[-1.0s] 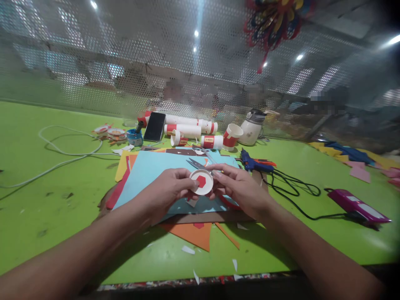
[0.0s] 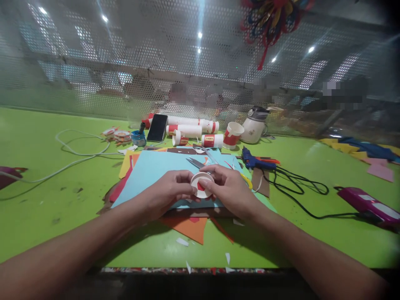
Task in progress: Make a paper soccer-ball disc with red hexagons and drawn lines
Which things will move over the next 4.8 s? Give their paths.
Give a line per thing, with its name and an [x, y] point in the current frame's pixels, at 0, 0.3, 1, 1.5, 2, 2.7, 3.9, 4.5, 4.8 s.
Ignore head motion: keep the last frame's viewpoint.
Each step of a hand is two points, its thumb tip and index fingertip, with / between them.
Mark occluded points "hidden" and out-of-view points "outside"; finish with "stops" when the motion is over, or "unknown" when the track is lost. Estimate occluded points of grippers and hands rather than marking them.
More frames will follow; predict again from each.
white paper disc with red hexagon: [202, 185] [200, 187] [196, 180] [196, 178] [198, 180] [197, 180] [194, 185] stops
left hand: [202, 195]/[203, 189] [202, 190]/[201, 187] [200, 187]/[195, 184] [196, 182]/[195, 182] [197, 182]/[204, 186] [204, 180]/[208, 184] [206, 183]/[197, 189] [197, 184]/[203, 183] [204, 187]/[201, 185]
right hand: [201, 181]/[198, 174] [199, 177]/[196, 176] [203, 170]/[197, 171] [204, 170]/[199, 168] [205, 171]/[200, 167] [204, 173]/[199, 168] [201, 178]/[196, 171] stops

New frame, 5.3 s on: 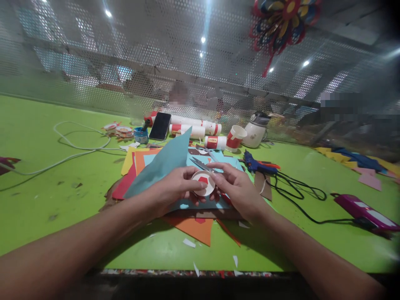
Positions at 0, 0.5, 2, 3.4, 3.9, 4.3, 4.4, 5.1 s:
white paper disc with red hexagon: [203, 183] [202, 184] [206, 177] [204, 178] stops
left hand: [215, 186]/[209, 184] [216, 180]/[209, 188] [213, 193]/[206, 168] stops
right hand: [210, 174]/[205, 168] [209, 175]/[204, 168] [215, 170]/[210, 170] [213, 171]/[208, 171] [213, 172]/[209, 169] [215, 173]/[211, 163] [217, 174]/[211, 162] [209, 184]/[201, 172]

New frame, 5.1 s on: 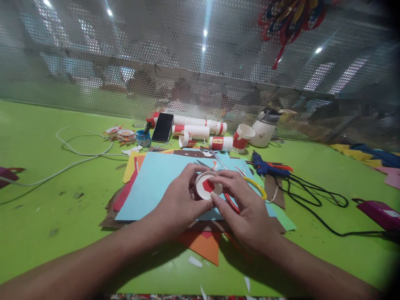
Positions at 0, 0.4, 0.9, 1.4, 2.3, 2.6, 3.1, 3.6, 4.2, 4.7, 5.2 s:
white paper disc with red hexagon: [208, 186] [208, 186] [204, 183] [200, 196] [200, 200] stops
translucent silver pen: hidden hidden hidden hidden hidden [267, 157] [269, 179] [249, 192] [249, 195] stops
left hand: [219, 201]/[211, 176] [218, 200]/[211, 177] [211, 199]/[208, 177] [210, 211]/[205, 193] [200, 216]/[206, 189] [202, 218]/[207, 192] [200, 216]/[205, 197] [200, 216]/[204, 196] [205, 220]/[200, 196] [201, 220]/[200, 195] [199, 215]/[203, 194]
right hand: [216, 196]/[207, 183] [216, 196]/[208, 182] [244, 164]/[241, 176] [269, 140]/[268, 137] unknown

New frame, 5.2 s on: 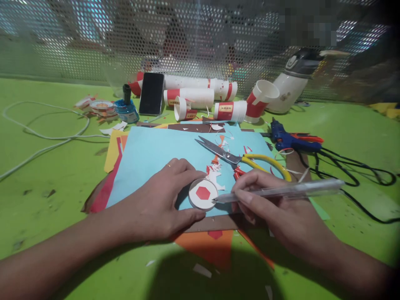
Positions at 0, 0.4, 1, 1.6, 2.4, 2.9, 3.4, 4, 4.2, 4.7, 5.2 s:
translucent silver pen: [279, 192] [276, 191] [275, 190] [276, 190] [276, 190] [277, 192] [275, 194] [272, 198] stops
left hand: [204, 211]/[208, 183] [207, 215]/[203, 186] [209, 216]/[201, 187] [209, 217]/[202, 188] [209, 216]/[203, 187] [208, 214]/[203, 187] [208, 213]/[204, 187] [214, 219]/[200, 191] stops
right hand: [234, 189]/[236, 199] [237, 185]/[228, 192] [233, 188]/[232, 199] [231, 188]/[234, 201] [234, 190]/[235, 203] [232, 194]/[231, 203] [230, 195]/[231, 205] [227, 201]/[226, 209] [227, 201]/[226, 210] [226, 200]/[226, 210] [227, 202]/[228, 212]

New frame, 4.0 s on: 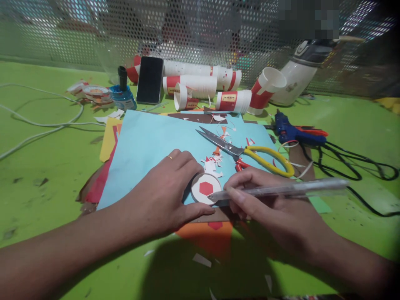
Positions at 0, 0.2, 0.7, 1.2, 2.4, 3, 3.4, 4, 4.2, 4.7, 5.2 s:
translucent silver pen: [278, 190] [277, 190] [277, 189] [277, 189] [281, 190] [281, 194] [282, 191] [282, 193] [281, 194] [317, 175] [307, 189]
left hand: [215, 210]/[201, 183] [215, 210]/[201, 183] [214, 209]/[201, 184] [214, 211]/[201, 184] [219, 212]/[203, 186] [216, 211]/[202, 186] [218, 211]/[202, 186] [216, 211]/[204, 186] [214, 211]/[205, 185] [206, 203]/[214, 180] [209, 208]/[209, 178]
right hand: [230, 193]/[228, 200] [229, 192]/[228, 201] [228, 191]/[229, 202] [229, 193]/[230, 203] [230, 193]/[230, 202] [230, 196]/[230, 208] [230, 194]/[230, 205] [230, 195]/[228, 207] [229, 199]/[228, 210] [261, 162]/[243, 167] [250, 174]/[235, 175]

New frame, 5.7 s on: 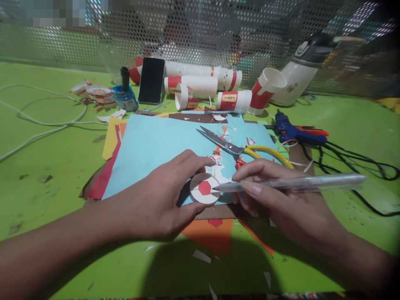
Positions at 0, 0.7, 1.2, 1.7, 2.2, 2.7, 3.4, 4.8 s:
translucent silver pen: [289, 184] [296, 179] [286, 182] [282, 177] [269, 184] [267, 184] stops
left hand: [207, 206]/[217, 169] [200, 212]/[222, 166] [205, 205]/[215, 159] [199, 211]/[222, 166] [202, 212]/[218, 166] [202, 211]/[218, 163] [203, 210]/[216, 164] [203, 212]/[217, 167]
right hand: [241, 181]/[235, 182] [248, 176]/[243, 182] [239, 186]/[231, 185] [239, 180]/[236, 190] [227, 190]/[228, 198] stops

